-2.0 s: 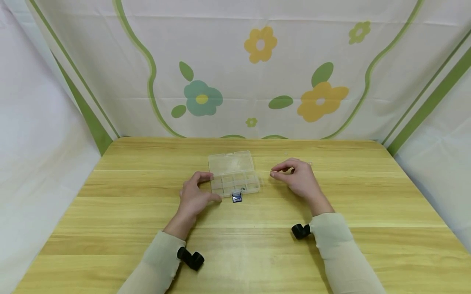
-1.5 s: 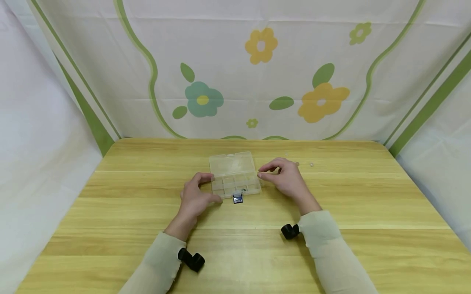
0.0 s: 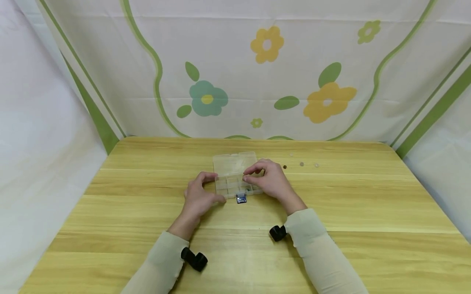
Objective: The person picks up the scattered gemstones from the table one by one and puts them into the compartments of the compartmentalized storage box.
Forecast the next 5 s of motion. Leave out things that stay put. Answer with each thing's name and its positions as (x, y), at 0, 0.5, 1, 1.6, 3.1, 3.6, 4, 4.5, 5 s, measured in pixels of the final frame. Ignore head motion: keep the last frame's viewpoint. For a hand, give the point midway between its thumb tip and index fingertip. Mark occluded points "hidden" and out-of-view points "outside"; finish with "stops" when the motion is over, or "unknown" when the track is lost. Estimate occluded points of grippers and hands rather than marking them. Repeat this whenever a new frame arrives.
dark brown gemstone: (285, 167) (285, 167) (285, 167) (285, 167) (285, 167) (283, 168) (283, 168) (282, 166) (265, 165)
right hand: (244, 178) (244, 178) (252, 171) (273, 165) (287, 166) (285, 167) (286, 167) (284, 165) (267, 164)

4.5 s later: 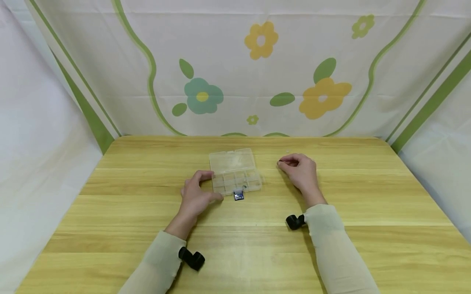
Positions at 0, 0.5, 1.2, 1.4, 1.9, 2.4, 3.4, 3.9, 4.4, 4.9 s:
dark brown gemstone: (278, 163) (261, 162) (234, 177) (230, 182) (228, 185) (228, 185) (228, 185) hidden hidden hidden
right hand: (280, 162) (263, 161) (234, 177) (229, 183) (228, 185) (227, 186) (228, 186) (228, 185) (237, 175) (259, 164)

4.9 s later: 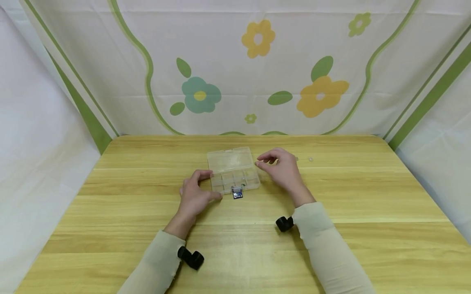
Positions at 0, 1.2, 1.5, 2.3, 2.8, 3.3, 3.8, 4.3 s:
right hand: (257, 162) (309, 152) (316, 154) (314, 160) (314, 156) (312, 157) (312, 158) (311, 154)

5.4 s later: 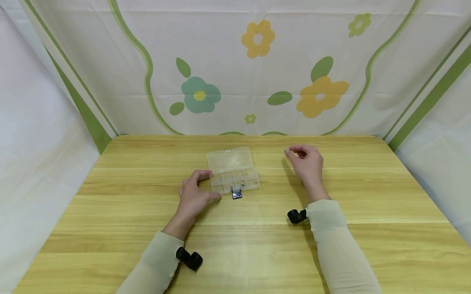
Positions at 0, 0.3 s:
pale pink gemstone: (286, 151) (275, 153)
right hand: (289, 150) (277, 152)

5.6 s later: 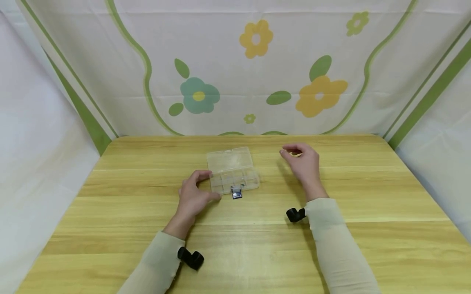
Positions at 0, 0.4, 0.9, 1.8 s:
right hand: (283, 149) (298, 151) (298, 155) (297, 158)

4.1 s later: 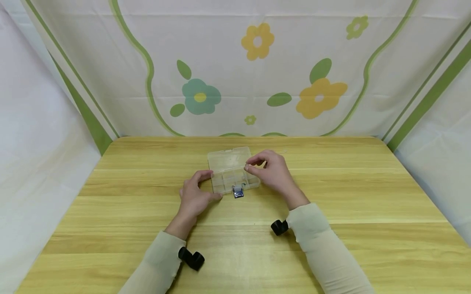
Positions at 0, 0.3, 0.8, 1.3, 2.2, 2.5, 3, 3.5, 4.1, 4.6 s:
grey gemstone: (246, 167) (238, 173) (230, 179) (221, 186) (220, 188) (220, 189) stops
right hand: (246, 166) (237, 173) (229, 178) (220, 186) (219, 187) (219, 187) (220, 186) (238, 166) (260, 160) (282, 152)

